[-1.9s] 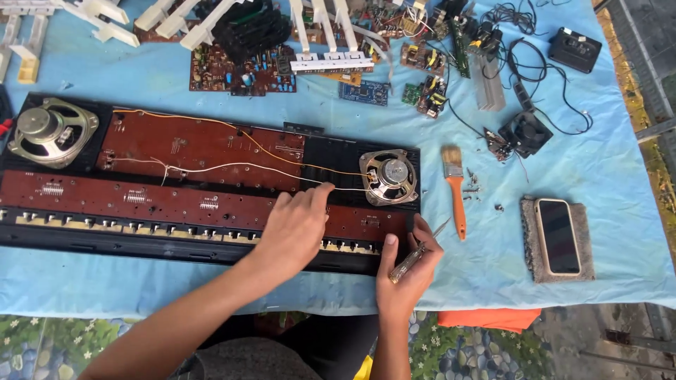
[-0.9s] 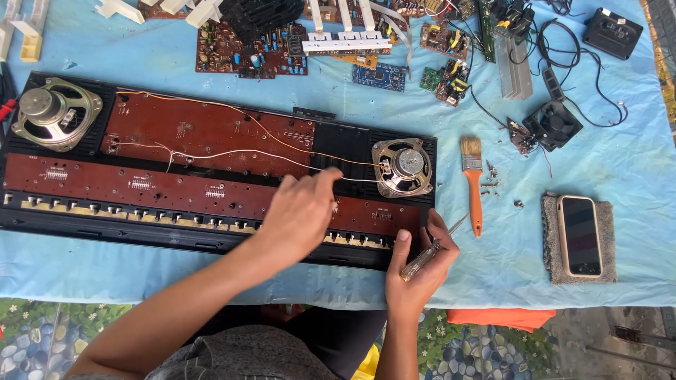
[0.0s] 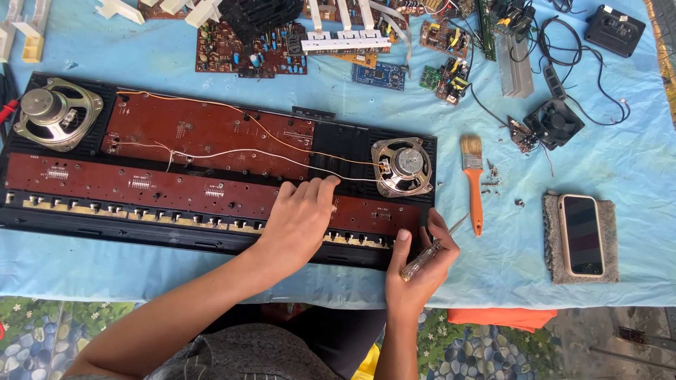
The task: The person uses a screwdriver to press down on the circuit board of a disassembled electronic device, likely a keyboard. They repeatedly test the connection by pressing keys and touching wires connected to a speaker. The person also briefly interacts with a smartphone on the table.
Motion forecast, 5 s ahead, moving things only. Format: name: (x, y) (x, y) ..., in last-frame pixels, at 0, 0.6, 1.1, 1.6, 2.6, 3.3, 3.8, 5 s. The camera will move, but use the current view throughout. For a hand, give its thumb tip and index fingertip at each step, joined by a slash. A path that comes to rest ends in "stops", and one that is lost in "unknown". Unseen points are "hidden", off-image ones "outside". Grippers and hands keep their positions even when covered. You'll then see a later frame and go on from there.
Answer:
left hand: (323, 203)/(335, 181) (307, 213)/(339, 182) (328, 199)/(323, 177) (336, 210)/(336, 178) (321, 210)/(342, 185) (314, 207)/(340, 180) (326, 205)/(334, 174) (308, 162)/(313, 159)

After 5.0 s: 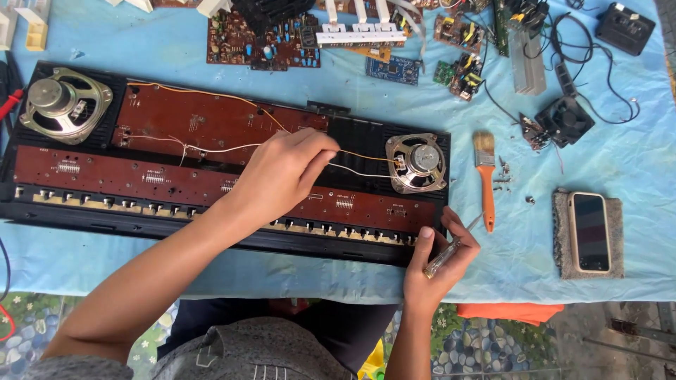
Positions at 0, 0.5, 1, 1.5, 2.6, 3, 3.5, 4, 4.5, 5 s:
left hand: (328, 156)/(333, 152) (342, 212)/(358, 177) (343, 218)/(353, 177) (344, 197)/(358, 166) (327, 206)/(364, 166) (330, 203)/(362, 166) (322, 212)/(361, 171) (332, 208)/(362, 167) (323, 216)/(364, 170) (336, 194)/(340, 161)

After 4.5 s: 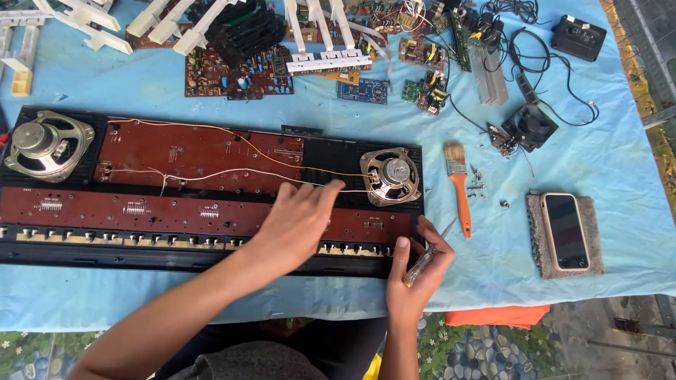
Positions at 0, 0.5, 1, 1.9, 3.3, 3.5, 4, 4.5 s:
left hand: (305, 234)/(341, 187) (313, 211)/(316, 180) (324, 218)/(336, 193) (314, 221)/(334, 191) (321, 218)/(332, 193) (311, 219)/(337, 193) (313, 222)/(354, 190) (325, 222)/(344, 181)

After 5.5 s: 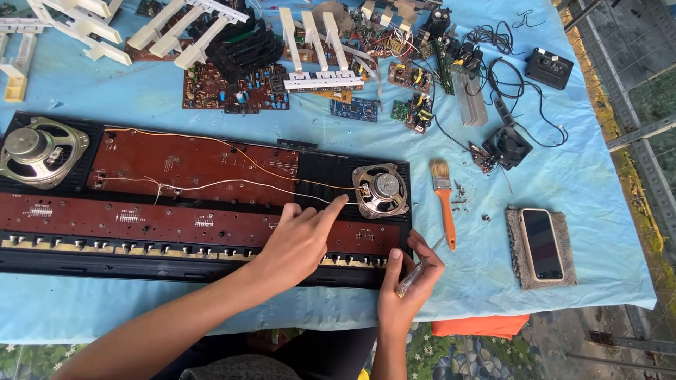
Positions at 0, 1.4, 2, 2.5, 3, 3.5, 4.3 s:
left hand: (316, 240)/(342, 194) (318, 236)/(337, 198) (315, 239)/(334, 194) (316, 238)/(335, 197) (315, 227)/(311, 202) (318, 229)/(326, 194) (316, 229)/(331, 194)

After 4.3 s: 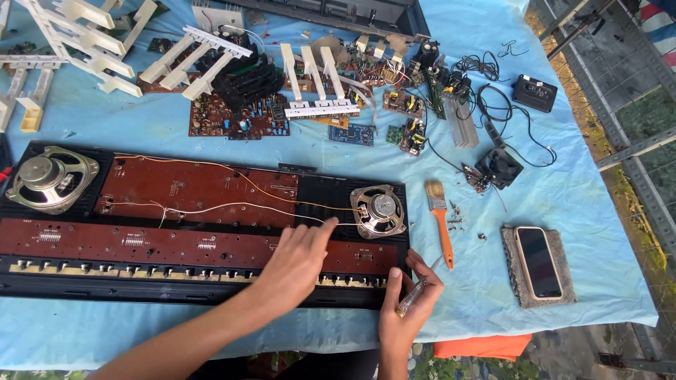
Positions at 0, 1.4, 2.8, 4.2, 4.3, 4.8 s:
left hand: (316, 250)/(330, 215) (310, 294)/(319, 231) (278, 374)/outside (265, 379)/outside (253, 376)/outside outside

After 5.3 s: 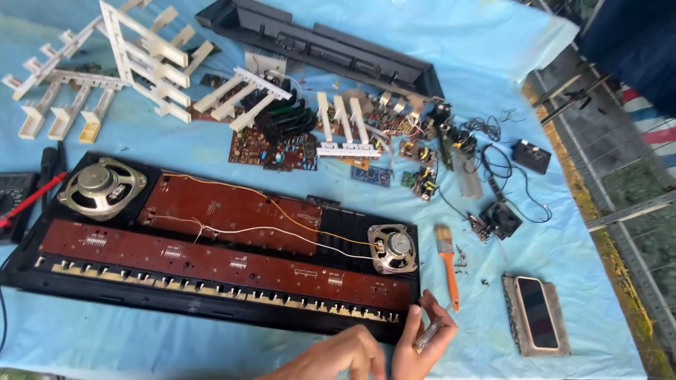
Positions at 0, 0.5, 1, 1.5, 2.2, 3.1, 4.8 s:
clear-handled screwdriver: (430, 330) (434, 339) (411, 379) (400, 358) (476, 349) outside (438, 366)
left hand: (363, 357)/(362, 375) outside outside outside outside outside outside
right hand: (418, 311)/(432, 308) (435, 319)/(432, 310) (382, 368)/(384, 349) (393, 377)/(378, 341) (512, 379)/(473, 330) (418, 378)/outside (430, 357)/(437, 352)

